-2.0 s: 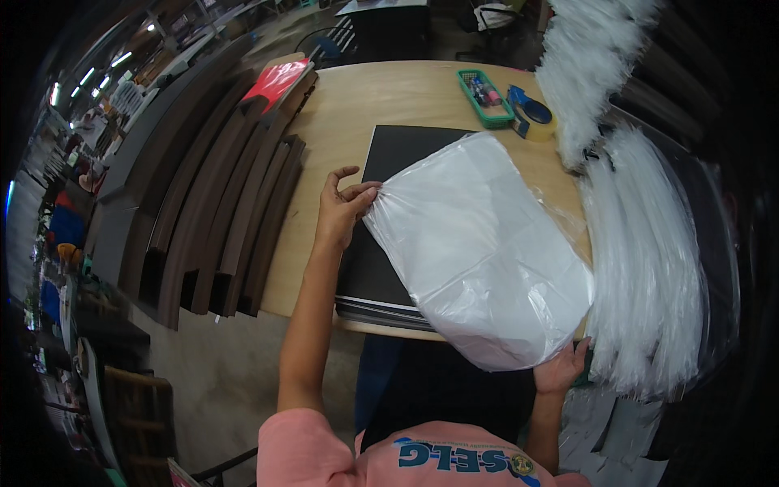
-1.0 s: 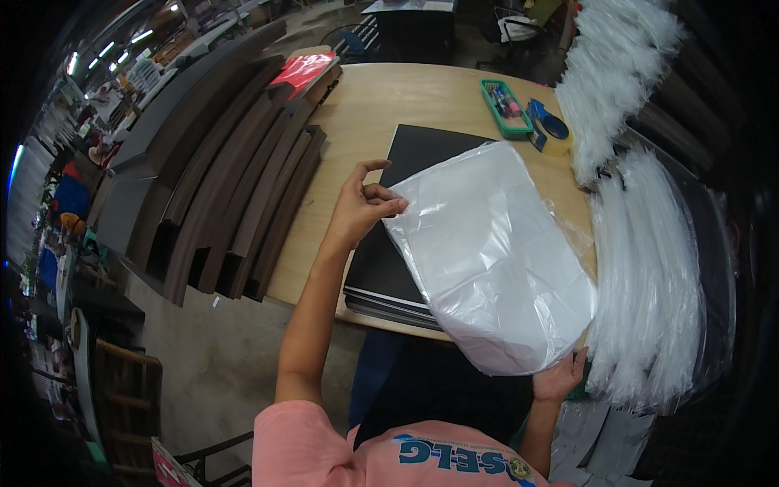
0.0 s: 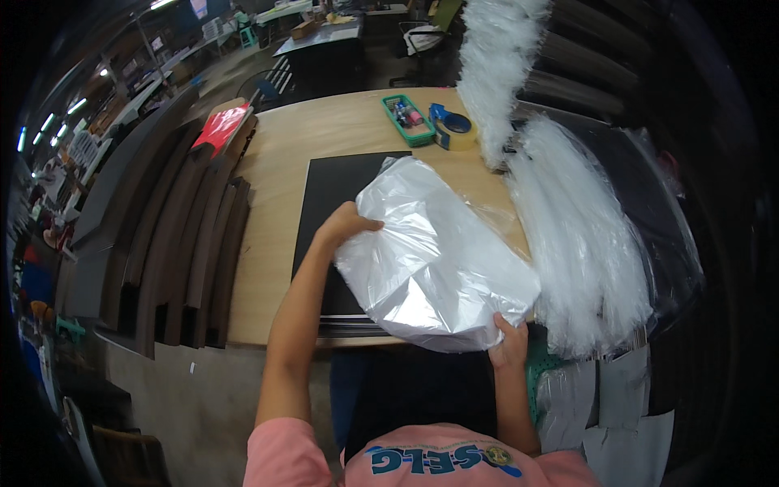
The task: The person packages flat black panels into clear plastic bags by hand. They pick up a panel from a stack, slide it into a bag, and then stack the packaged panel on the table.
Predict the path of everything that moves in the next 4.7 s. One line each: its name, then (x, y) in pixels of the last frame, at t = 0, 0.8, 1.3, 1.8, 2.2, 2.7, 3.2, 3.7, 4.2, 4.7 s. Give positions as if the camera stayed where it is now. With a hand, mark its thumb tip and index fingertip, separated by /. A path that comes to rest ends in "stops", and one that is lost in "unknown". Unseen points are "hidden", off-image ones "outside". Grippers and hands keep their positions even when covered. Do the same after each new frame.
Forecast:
thick bundle of clear plastic bags: (432, 258) (424, 277) (419, 430) (410, 438) (414, 437) (391, 348) (313, 303) (293, 303) stops
stack of black panels: (331, 201) (331, 201) (331, 201) (359, 238) (370, 237) (370, 189) (383, 231) (387, 239) stops
small bunch of clear plastic bags: hidden hidden (385, 383) (385, 383) (385, 383) (385, 383) (385, 383) (393, 362) (363, 419) (471, 364)
left hand: (382, 225)/(370, 220) (384, 224)/(387, 223) (390, 443)/(421, 429) (390, 444)/(429, 428) (390, 445)/(435, 426) (382, 334)/(387, 305) (320, 261)/(322, 246) (382, 371)/(367, 348) (333, 431)/(325, 420) (316, 378)/(311, 359)
right hand: (496, 315)/(508, 294) (472, 278)/(479, 246) (415, 363)/(399, 328) (328, 347)/(304, 322) (330, 344)/(326, 331) (339, 293)/(354, 264) (342, 361)/(344, 341) (389, 370)/(395, 351) (390, 400)/(380, 393) (518, 348)/(497, 328)

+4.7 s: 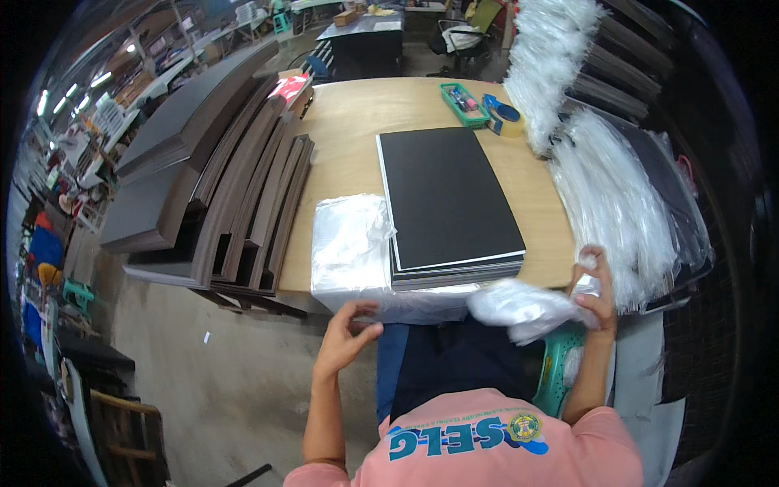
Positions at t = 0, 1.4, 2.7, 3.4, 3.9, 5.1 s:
stack of black panels: (447, 203) (450, 209) (458, 187) stops
stack of black panels: (189, 116) (189, 116) (189, 116) (189, 116) (189, 116) (206, 79)
small bunch of clear plastic bags: (529, 309) (515, 321) (465, 278) (384, 197) (455, 134) (337, 218)
left hand: (379, 325)/(374, 305) (400, 264)/(390, 249) (178, 243)/(161, 230) (250, 304)/(259, 296) (255, 307)/(262, 298) (174, 113)/(161, 100)
right hand: (578, 283)/(558, 269) (512, 264)/(514, 262) (338, 193)/(336, 183) (313, 89)/(326, 94) (443, 60)/(439, 66) (257, 69)/(271, 111)

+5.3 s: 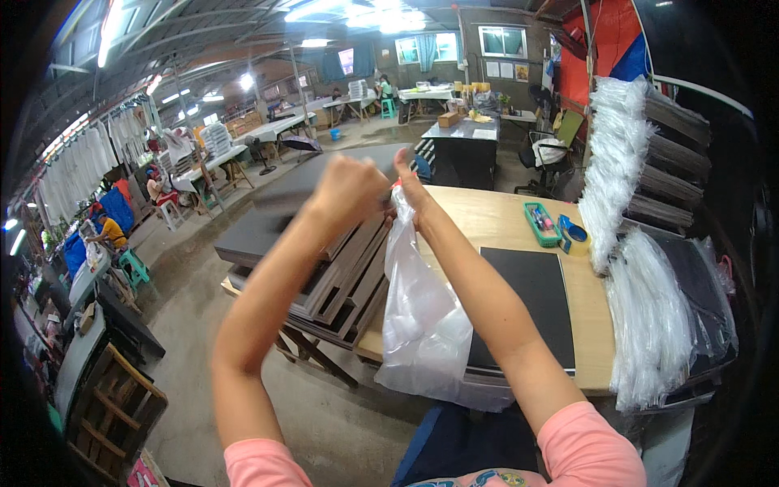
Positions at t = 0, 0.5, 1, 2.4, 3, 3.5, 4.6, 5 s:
stack of black panels: (329, 180) (493, 294) (520, 374) (529, 342) stops
small bunch of clear plastic bags: (416, 286) (534, 424) (549, 464) (562, 446) (498, 393) (521, 390) (517, 380) (500, 406)
left hand: (366, 201)/(361, 188) (391, 329)/(420, 336) (475, 414)/(470, 389) (515, 411)/(499, 369) (484, 371)/(472, 379) (462, 375)/(465, 365) (496, 405)/(490, 388) (430, 352)/(433, 349)
right hand: (396, 152)/(376, 190) (571, 362)/(568, 313) (531, 440)/(546, 412) (596, 389)/(588, 389) (569, 398)/(574, 387) (589, 374)/(584, 371) (530, 397)/(523, 388) (583, 408)/(580, 403)

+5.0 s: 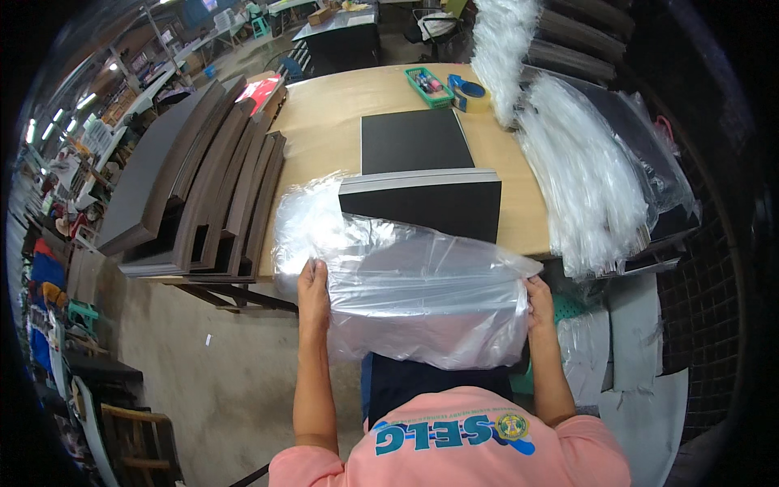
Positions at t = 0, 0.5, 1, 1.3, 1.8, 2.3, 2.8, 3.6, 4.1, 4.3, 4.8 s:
small bunch of clear plastic bags: (424, 296) (408, 283) (409, 286) (413, 297) (427, 310) (404, 293) (401, 288) (397, 287) (386, 296) (386, 297) hidden
left hand: (320, 260)/(326, 255) (297, 273)/(306, 272) (296, 279)/(305, 279) (313, 284)/(320, 280) (351, 307)/(328, 283) (419, 263)/(409, 249) (405, 246)/(395, 245) (410, 257)/(396, 248) (403, 261)/(391, 239) (386, 254)/(387, 249) (330, 344)/(354, 332)
right hand: (523, 277)/(517, 272) (517, 272)/(512, 275) (528, 272)/(521, 271) (500, 285)/(505, 273) (512, 281)/(514, 260) (443, 261)/(443, 259) (442, 248)/(445, 242) (425, 255)/(429, 251) (422, 253)/(427, 246) (424, 242)/(429, 243) (487, 282)/(479, 289)

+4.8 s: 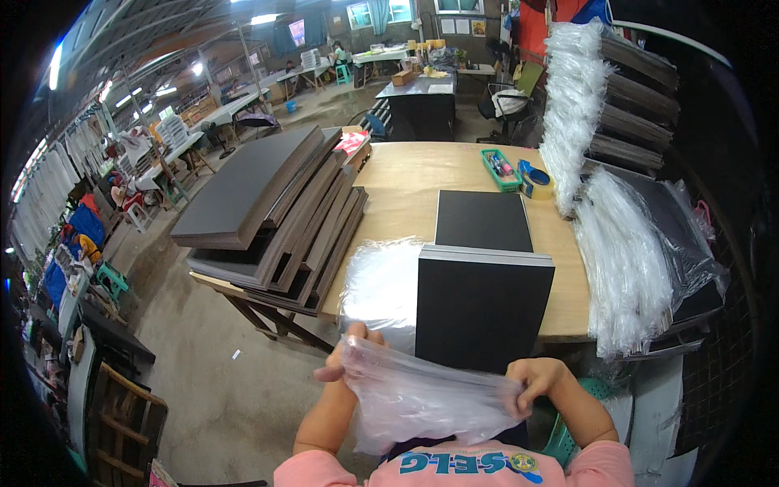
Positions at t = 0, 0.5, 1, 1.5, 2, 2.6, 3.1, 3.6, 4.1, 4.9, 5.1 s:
stack of black panels: (481, 310) (481, 310) (481, 310) (481, 310) (480, 316) (491, 284) stops
small bunch of clear plastic bags: hidden hidden hidden hidden (399, 374) (366, 394) (376, 377) (374, 357) (351, 354) (383, 412) (383, 407)
single clear plastic bag: (428, 396) (458, 378) (483, 381) (470, 386) (481, 295) (473, 357) (480, 273) (480, 311) (481, 317) (478, 355) (485, 336)
black panel with white back: hidden hidden hidden hidden hidden (469, 401) (475, 344) (475, 351) (478, 353) (478, 387) (482, 370)
left hand: (386, 380)/(408, 375) (348, 335)/(381, 338) (369, 325)/(397, 325) (407, 357)/(411, 362) (401, 294)/(420, 261) (399, 344)/(407, 342) (395, 271)/(405, 256) (409, 293)/(403, 277) (396, 310)/(412, 286) (402, 317)/(413, 320) (402, 324)/(408, 329)
right hand: (529, 349)/(521, 355) (567, 380)/(550, 378) (576, 381)/(558, 391) (580, 378)/(570, 389) (547, 285)/(549, 262) (558, 344)/(557, 342) (573, 276)/(573, 263) (555, 304)/(555, 287) (562, 310)/(563, 276) (570, 341)/(564, 345) (565, 326)/(557, 325)

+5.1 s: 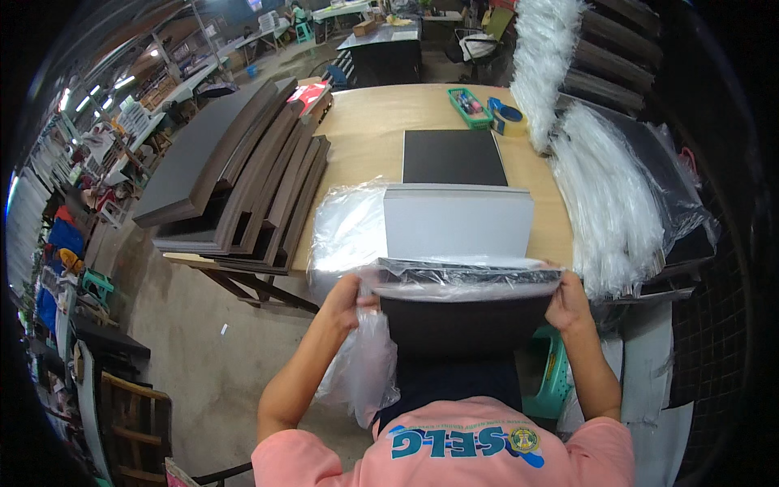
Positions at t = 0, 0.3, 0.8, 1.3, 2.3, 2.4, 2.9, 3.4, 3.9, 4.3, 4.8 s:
small bunch of clear plastic bags: (363, 365) (359, 393) (363, 399) (362, 374) (455, 298) (457, 293) (464, 287) (461, 290) (451, 290) (443, 332) (485, 303)
single clear plastic bag: (463, 280) (459, 352) (450, 387) (445, 397) (453, 386) stops
black panel with white back: (463, 317) (459, 359) (450, 383) (443, 400) (453, 384) stops
left hand: (372, 273)/(379, 278) (370, 349)/(374, 351) (386, 373)/(390, 380) (391, 347)/(389, 346) (451, 250)/(443, 251) (456, 251)/(447, 252) (436, 239)/(445, 239) (451, 255)/(447, 249) (421, 241)/(429, 257) (390, 299)/(423, 309) (367, 279)/(402, 278)
right hand: (548, 267)/(539, 266) (553, 337)/(537, 341) (521, 383)/(513, 374) (498, 348)/(500, 338) (484, 264)/(492, 255) (484, 265)/(491, 256) (496, 252)/(494, 254) (508, 244)/(507, 242) (488, 246)/(485, 248) (514, 314)/(495, 316) (560, 311)/(532, 317)

